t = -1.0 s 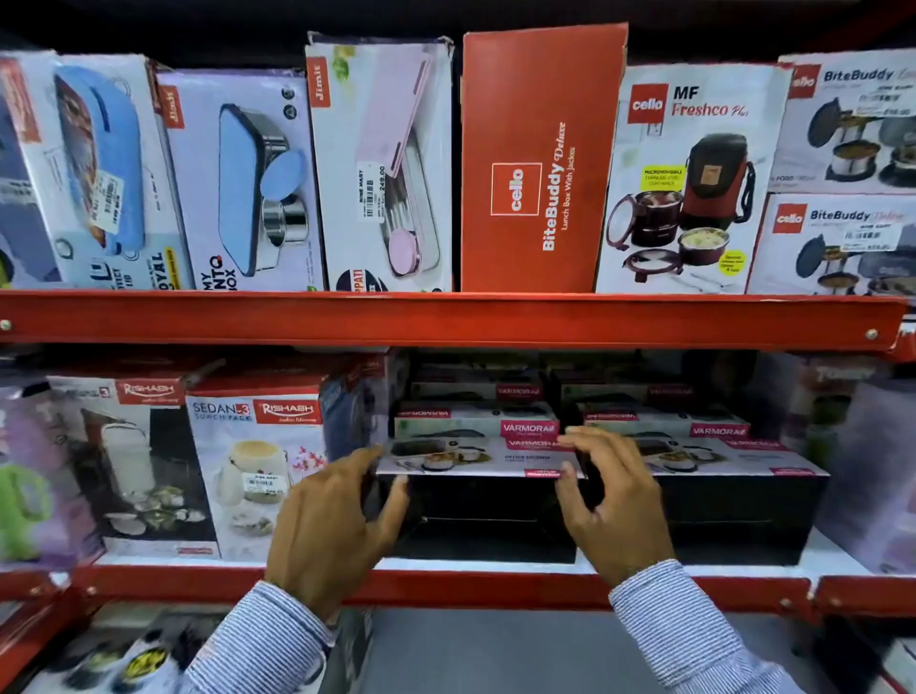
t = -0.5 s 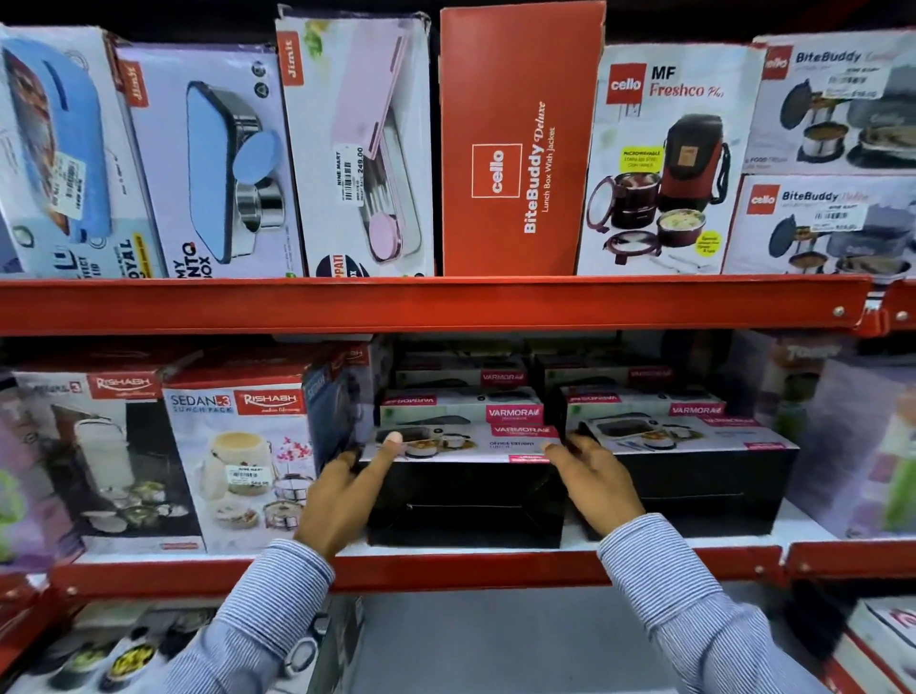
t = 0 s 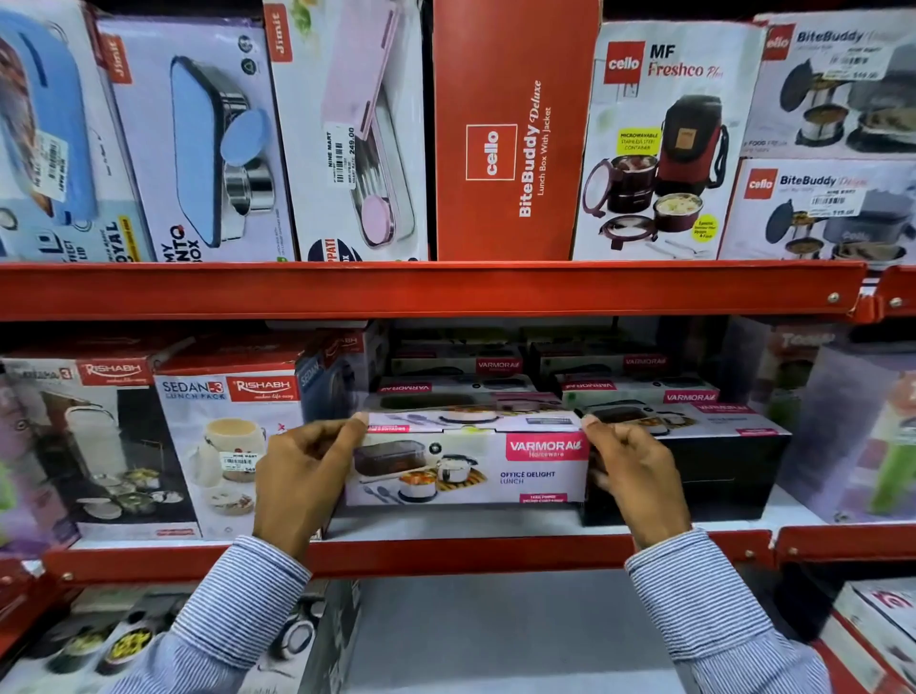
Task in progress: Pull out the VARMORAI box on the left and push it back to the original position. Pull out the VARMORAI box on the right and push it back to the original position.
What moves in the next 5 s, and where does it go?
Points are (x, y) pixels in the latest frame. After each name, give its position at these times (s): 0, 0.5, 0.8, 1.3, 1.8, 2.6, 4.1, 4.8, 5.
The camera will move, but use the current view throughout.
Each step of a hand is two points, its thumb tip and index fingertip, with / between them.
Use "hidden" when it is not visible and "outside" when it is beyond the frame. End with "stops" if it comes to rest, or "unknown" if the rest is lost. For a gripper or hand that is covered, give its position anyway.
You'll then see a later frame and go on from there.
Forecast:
white and pink Varmora lunch box carton: (465, 461) (461, 438) (461, 459) (462, 468) stops
left hand: (362, 417)/(362, 433) (372, 484)/(356, 444) (376, 505)/(362, 472) (377, 521)/(361, 488) (413, 519)/(393, 468) (665, 488)/(613, 424) (639, 500)/(600, 461) (613, 495)/(600, 486) (613, 499)/(596, 485)
right hand: (584, 420)/(584, 440) (555, 490)/(566, 456) (550, 508)/(558, 479) (547, 514)/(557, 488) (592, 498)/(595, 464) (776, 453)/(793, 417) (766, 502)/(778, 472) (770, 505)/(763, 476) (772, 507)/(767, 478)

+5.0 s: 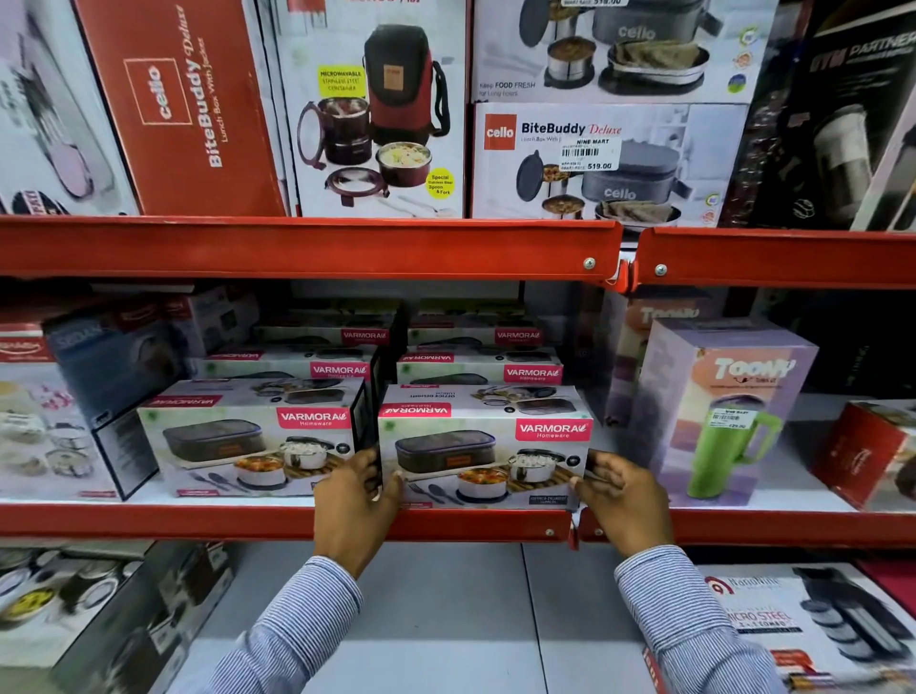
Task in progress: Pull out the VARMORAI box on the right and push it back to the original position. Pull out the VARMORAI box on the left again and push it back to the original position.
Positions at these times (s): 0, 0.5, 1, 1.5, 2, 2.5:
left hand: (400, 472)/(392, 458) (400, 475)/(388, 453) (380, 466)/(340, 385) (214, 498)/(183, 424) (167, 497)/(131, 433) (162, 489)/(137, 424)
right hand: (569, 487)/(576, 457) (571, 491)/(582, 457) (490, 434)/(523, 360) (313, 473)/(355, 401) (315, 500)/(361, 450) (313, 497)/(350, 452)

